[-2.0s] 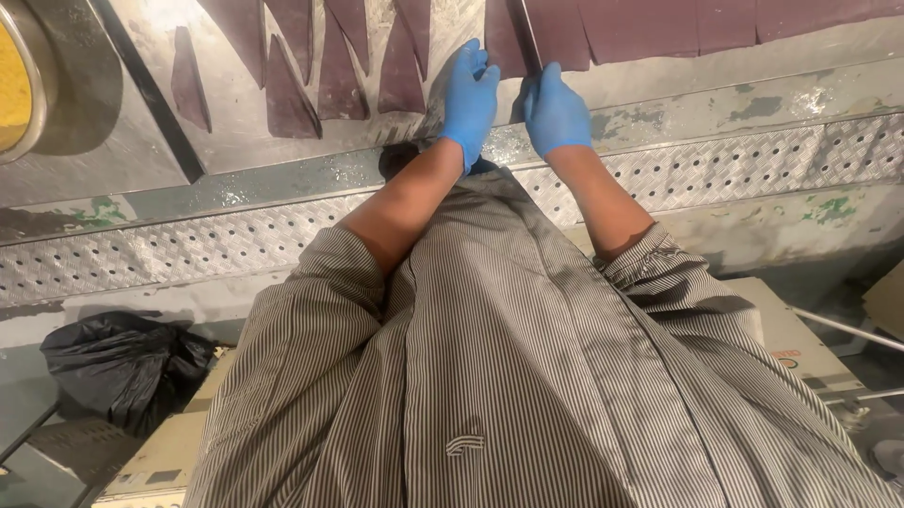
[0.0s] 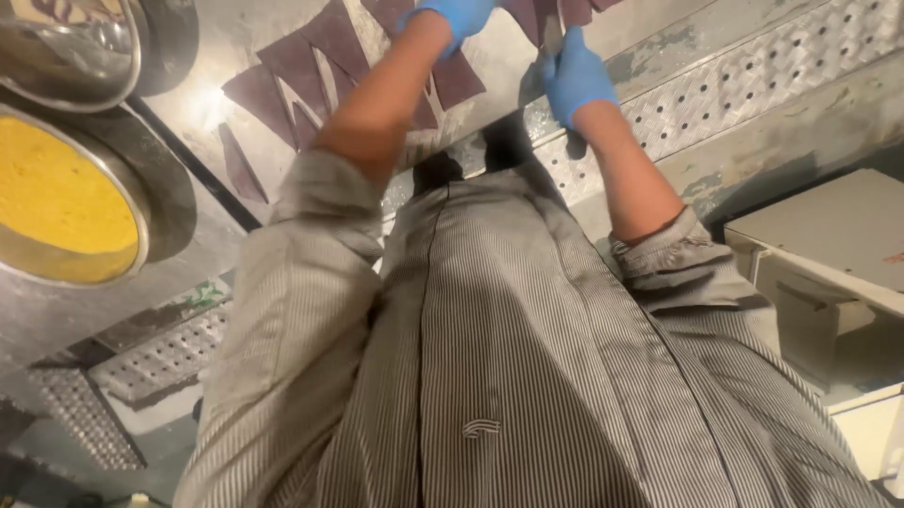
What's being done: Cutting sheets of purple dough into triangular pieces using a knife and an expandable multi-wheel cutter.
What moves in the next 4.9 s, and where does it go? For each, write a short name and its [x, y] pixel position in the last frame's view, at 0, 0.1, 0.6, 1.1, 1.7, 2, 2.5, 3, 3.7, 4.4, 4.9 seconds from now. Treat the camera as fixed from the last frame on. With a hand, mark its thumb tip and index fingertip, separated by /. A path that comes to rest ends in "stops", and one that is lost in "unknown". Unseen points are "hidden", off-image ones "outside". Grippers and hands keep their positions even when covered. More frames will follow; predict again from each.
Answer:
large black-handled knife: [551, 40] [567, 37] [602, 9] outside outside outside [611, 3] outside outside outside outside
purple dough triangle: hidden hidden [555, 12] [555, 12] [531, 4] [503, 41] [522, 42] stops
purple dough triangle: hidden [501, 18] [484, 3] stops
left hand: outside [479, 2]/[461, 13] [561, 43]/[525, 12] [549, 34]/[518, 17] [532, 14]/[507, 2] [523, 72]/[476, 50] outside unknown
right hand: [548, 55]/[569, 47] [563, 52]/[583, 39] [617, 42]/[622, 24] [600, 35]/[612, 24] [641, 5]/outside [635, 36]/[645, 22] [603, 38]/[616, 32] [605, 31]/[625, 23] [674, 11]/outside [684, 6]/outside [668, 13]/outside

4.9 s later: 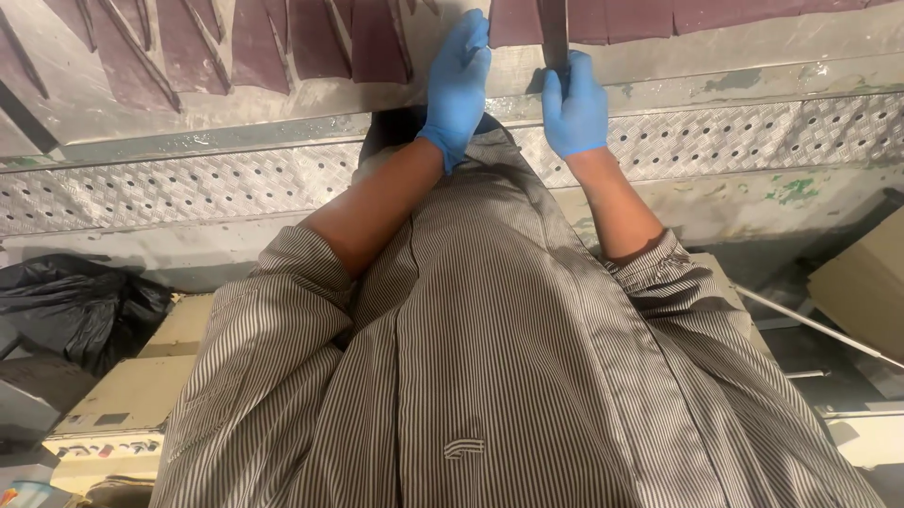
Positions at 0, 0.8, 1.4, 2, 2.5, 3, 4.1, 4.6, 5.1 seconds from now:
large black-handled knife: [554, 37] [557, 17] [566, 36] [553, 23] [627, 47] [616, 31] [724, 25] [632, 28] [623, 18]
purple dough triangle: [514, 23] [516, 4] [457, 1] [463, 25] stops
left hand: [484, 51]/[474, 14] [528, 0]/outside [456, 29]/[435, 17] outside outside [569, 41]/outside outside outside unknown
right hand: [551, 73]/[561, 59] [558, 53]/[578, 44] [549, 78]/[563, 67] [535, 58]/[553, 62] [608, 67]/[625, 68] [612, 74]/[623, 61] [692, 68]/[700, 70] [607, 68]/[621, 61] [596, 61]/[610, 69]

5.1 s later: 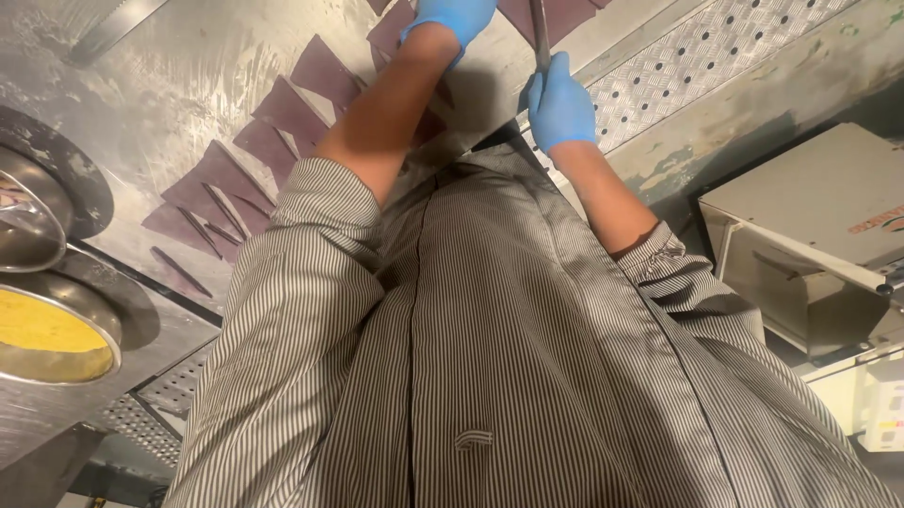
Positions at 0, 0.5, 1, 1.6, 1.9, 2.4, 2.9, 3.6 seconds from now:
large black-handled knife: [540, 34] [595, 16] [585, 7] [581, 6] [570, 4] outside outside outside
purple dough triangle: hidden [511, 32] [451, 41] stops
purple dough triangle: hidden hidden [549, 18] [549, 18] [549, 18] outside outside outside
right hand: [537, 78]/[554, 75] [600, 66]/[615, 55] [607, 48]/[613, 31] [600, 45]/[608, 28] [591, 47]/[604, 28] outside [610, 35]/[618, 24] [599, 22]/[615, 15]

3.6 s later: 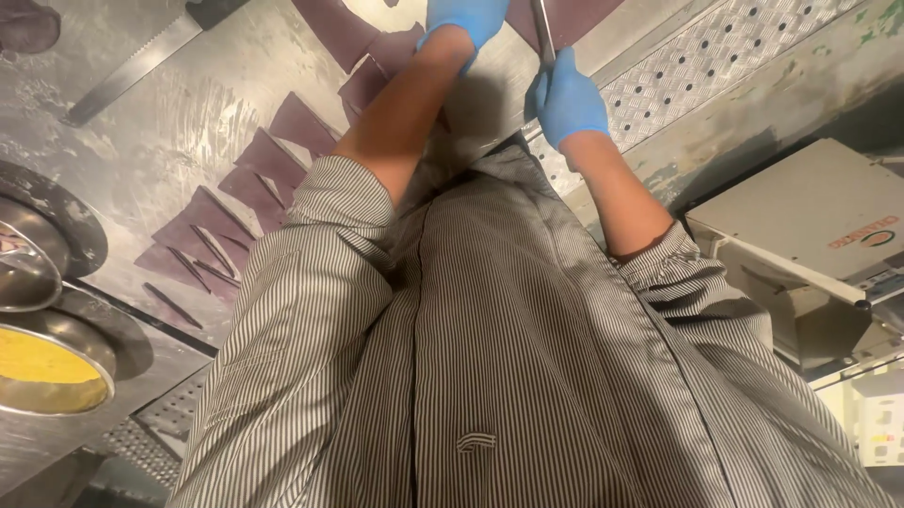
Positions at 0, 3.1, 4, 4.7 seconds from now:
large black-handled knife: [542, 34] outside outside outside
right hand: [545, 72]/[561, 65] [593, 36]/[607, 25] [665, 11]/outside [657, 9]/outside

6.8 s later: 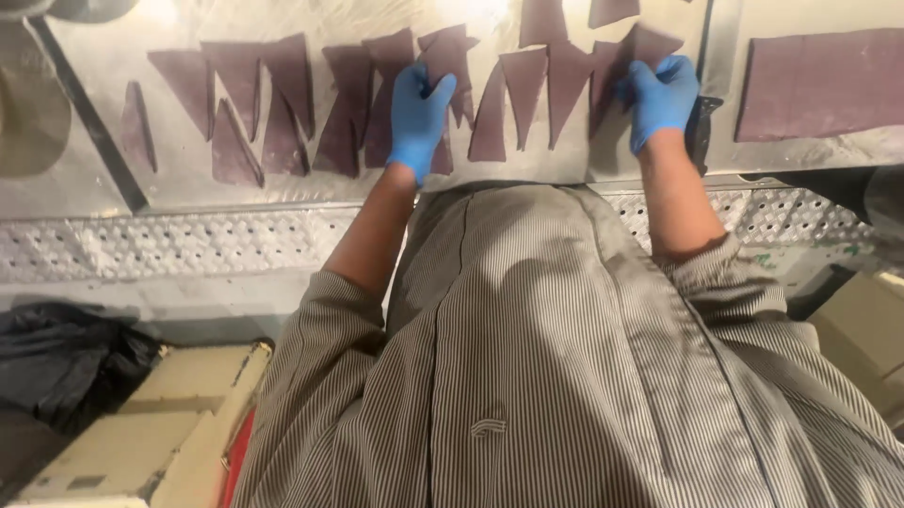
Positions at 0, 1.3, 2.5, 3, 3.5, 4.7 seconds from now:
large black-handled knife: [710, 68] [710, 68] [710, 68] [711, 81] [820, 157] [768, 133]
purple dough triangle: [650, 49] [554, 80] hidden hidden hidden hidden
left hand: [452, 83]/[435, 84] [499, 127]/[473, 112] [587, 134]/[578, 110] [634, 116]/[625, 106] [736, 102]/[737, 62] [739, 77]/[718, 77]
right hand: [629, 70]/[646, 76] [545, 85]/[546, 87] [902, 58]/[879, 40] [678, 155]/[721, 125] [788, 191]/[795, 180] [750, 164]/[760, 165]

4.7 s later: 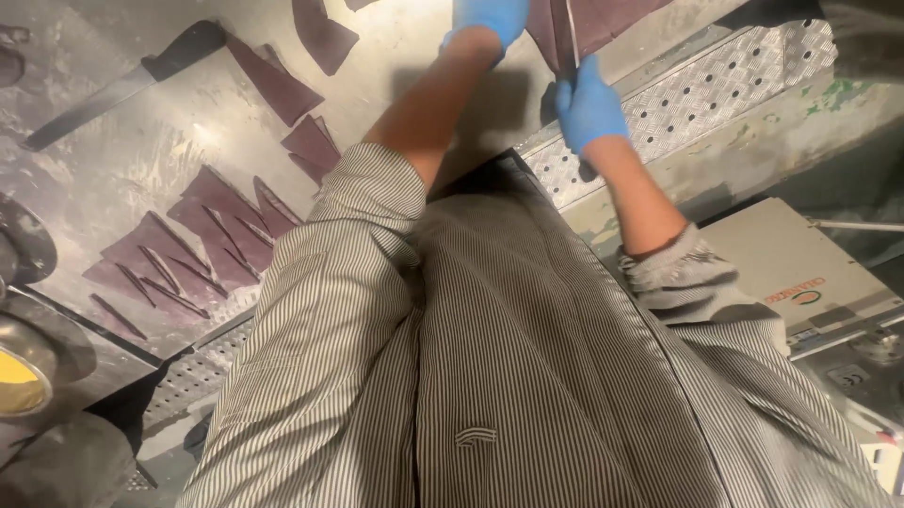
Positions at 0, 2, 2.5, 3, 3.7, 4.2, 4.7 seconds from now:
large black-handled knife: [566, 40] [668, 0] [631, 8] outside outside [622, 15] outside
left hand: outside [519, 8]/[517, 16] unknown
right hand: [566, 82]/[583, 73] [659, 47]/[667, 34] [620, 54]/[628, 40] [641, 36]/[655, 23] [697, 27]/[698, 13] [620, 60]/[630, 38] [720, 5]/outside

